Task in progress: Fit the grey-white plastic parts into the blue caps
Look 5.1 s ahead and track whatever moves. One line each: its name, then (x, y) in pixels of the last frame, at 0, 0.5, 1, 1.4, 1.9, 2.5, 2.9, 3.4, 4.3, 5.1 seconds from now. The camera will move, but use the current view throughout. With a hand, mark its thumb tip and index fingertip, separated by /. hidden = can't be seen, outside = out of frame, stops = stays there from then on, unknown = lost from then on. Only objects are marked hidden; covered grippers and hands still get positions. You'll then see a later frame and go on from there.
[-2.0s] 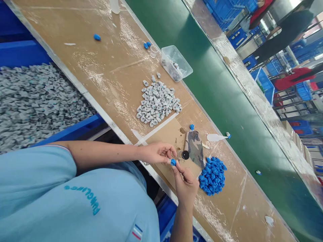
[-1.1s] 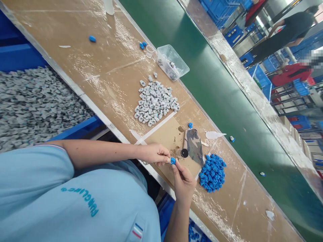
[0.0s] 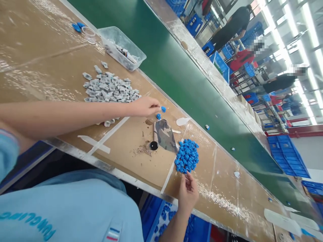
blue plastic cap: (164, 109) (157, 104) (149, 97) stops
grey-white plastic part: (160, 109) (184, 122) (211, 137) stops
blue plastic cap: hidden (179, 172) (169, 168) (162, 156) (156, 149) (152, 148) (146, 153) (134, 156) (132, 159) (136, 159)
grey-white plastic part: hidden hidden hidden hidden (107, 126) (122, 148) (130, 153) (127, 156) (123, 159) (128, 159)
left hand: (160, 110)/(156, 113) (174, 94)/(170, 93) (113, 122)/(113, 125) (111, 121)/(112, 126) (118, 127)/(122, 129) (133, 149)/(141, 146) (140, 156)/(144, 152) (139, 157)/(144, 151) (140, 162)/(143, 155) (141, 160)/(140, 162)
right hand: (182, 175)/(184, 171) (178, 173)/(178, 171) (168, 166)/(174, 163) (165, 157)/(169, 153) (161, 152)/(164, 148) (160, 152)/(161, 147) (152, 156)/(156, 149) (144, 160)/(146, 153) (142, 163)/(142, 158) (143, 164)/(145, 157)

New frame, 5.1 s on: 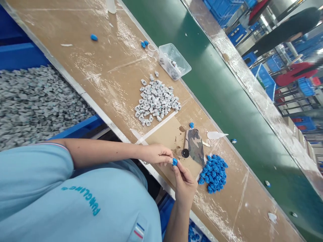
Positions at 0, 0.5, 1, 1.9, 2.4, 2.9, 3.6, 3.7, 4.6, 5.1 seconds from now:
blue plastic cap: (175, 162) (175, 165) (179, 166) (216, 106) (221, 123) stops
grey-white plastic part: (172, 161) (175, 165) (183, 168) (206, 140) (219, 125) stops
blue plastic cap: hidden hidden hidden (198, 181) (198, 173) (191, 166) (192, 167) (194, 166) (188, 156) (190, 159)
grey-white plastic part: hidden hidden hidden hidden hidden (170, 145) (171, 152) (171, 152) (172, 154) (172, 156)
left hand: (174, 164)/(171, 165) (174, 166)/(164, 167) (175, 166)/(164, 168) (212, 106)/(206, 104) (158, 120)/(159, 122) (171, 148)/(173, 146) (174, 161)/(175, 154) (174, 159)/(176, 154) (174, 158)/(174, 154) (172, 160)/(174, 155)
right hand: (174, 168)/(175, 162) (173, 169)/(173, 164) (173, 168)/(173, 162) (196, 182)/(197, 180) (197, 176)/(199, 172) (190, 170)/(193, 164) (191, 169)/(192, 163) (193, 167)/(195, 162) (190, 161)/(190, 154) (188, 163)/(190, 157)

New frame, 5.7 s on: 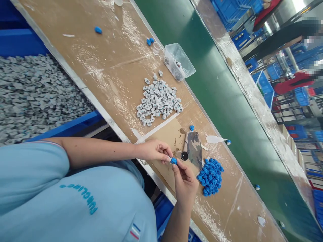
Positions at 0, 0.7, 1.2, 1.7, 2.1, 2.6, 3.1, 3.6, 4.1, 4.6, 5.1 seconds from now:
left hand: (173, 163)/(172, 159) (173, 160)/(171, 158) (174, 163)/(172, 159) (174, 159)/(172, 157) (174, 158)/(173, 155) (173, 162)/(173, 158) (173, 163)/(171, 159) (174, 161)/(170, 158) (175, 163)/(173, 161) (169, 166)/(169, 167) (174, 165)/(168, 164)
right hand: (174, 166)/(175, 160) (173, 166)/(175, 162) (174, 167)/(175, 163) (174, 165)/(176, 162) (177, 167)/(180, 163) (175, 168)/(177, 163) (173, 167)/(175, 163) (172, 165)/(173, 161) (173, 167)/(174, 164) (170, 170)/(171, 168) (171, 167)/(172, 164)

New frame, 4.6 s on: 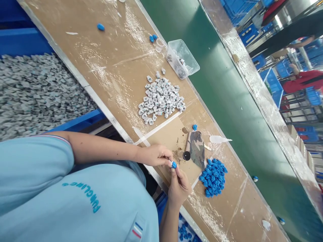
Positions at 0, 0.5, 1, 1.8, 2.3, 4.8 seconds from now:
blue plastic cap: (174, 165) (177, 164) (181, 162) (191, 172) (214, 166) (233, 140)
grey-white plastic part: (171, 163) (173, 162) (178, 161) (182, 168) (207, 162) (226, 119)
left hand: (171, 166)/(171, 167) (176, 165)/(170, 163) (180, 162)/(171, 161) (176, 166)/(167, 168) (182, 153)/(176, 154) (150, 125)/(151, 125)
right hand: (172, 169)/(172, 167) (173, 167)/(174, 164) (174, 165)/(174, 160) (172, 169)/(172, 164) (191, 181)/(192, 176) unknown

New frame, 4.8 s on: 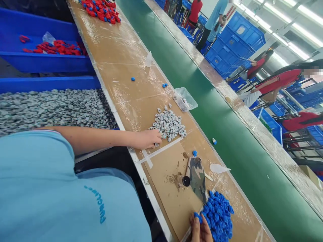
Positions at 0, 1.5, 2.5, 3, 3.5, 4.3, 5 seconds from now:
blue plastic cap: hidden (187, 181) (175, 177) (172, 179) (170, 178) (176, 179) (180, 182)
grey-white plastic part: (157, 145) (172, 168) (173, 170) (169, 175) (168, 175) (175, 173) (180, 178)
left hand: (156, 147)/(157, 147) (174, 182)/(176, 177) (172, 187)/(175, 181) (167, 191)/(173, 189) (166, 193)/(173, 187) (174, 191)/(173, 183) (174, 191)/(174, 184)

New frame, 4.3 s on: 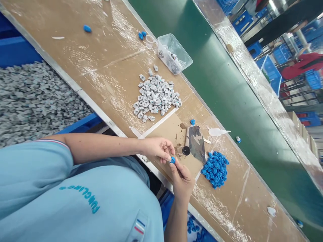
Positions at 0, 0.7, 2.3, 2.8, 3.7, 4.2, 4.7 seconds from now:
blue plastic cap: (173, 160) (178, 163) (219, 112) stops
grey-white plastic part: (170, 159) (177, 164) (217, 109) stops
blue plastic cap: hidden hidden (204, 171) (191, 157) (192, 155) (178, 154) (176, 155)
grey-white plastic part: hidden hidden hidden (169, 145) (174, 152) (173, 153) (172, 154)
left hand: (174, 164)/(173, 155) (174, 162)/(174, 156) (153, 119)/(153, 121) (167, 146)/(171, 146) (174, 156)/(175, 151) stops
right hand: (171, 165)/(173, 160) (172, 163)/(171, 159) (200, 171)/(207, 167) (190, 160)/(193, 155) (193, 158)/(195, 154) (178, 159)/(180, 153) (176, 162)/(179, 156)

